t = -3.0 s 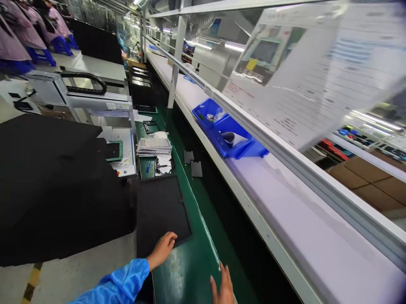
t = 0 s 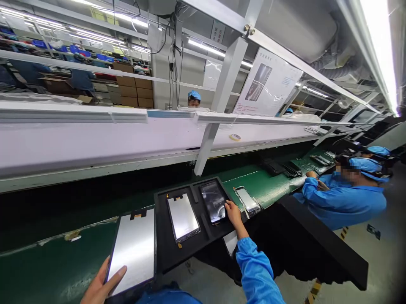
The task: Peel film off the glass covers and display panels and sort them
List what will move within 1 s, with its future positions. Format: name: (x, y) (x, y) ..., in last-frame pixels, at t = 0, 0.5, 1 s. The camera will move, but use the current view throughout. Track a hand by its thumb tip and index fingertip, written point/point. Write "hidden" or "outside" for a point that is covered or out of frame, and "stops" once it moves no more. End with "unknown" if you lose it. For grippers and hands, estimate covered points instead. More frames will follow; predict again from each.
display panel with silver back: (134, 252) (182, 221) (182, 214)
left hand: (117, 257)/(111, 249) (186, 258)/(184, 231) (177, 227)/(173, 214)
right hand: (226, 203)/(224, 201) (183, 225)/(179, 215) (190, 206)/(191, 197)

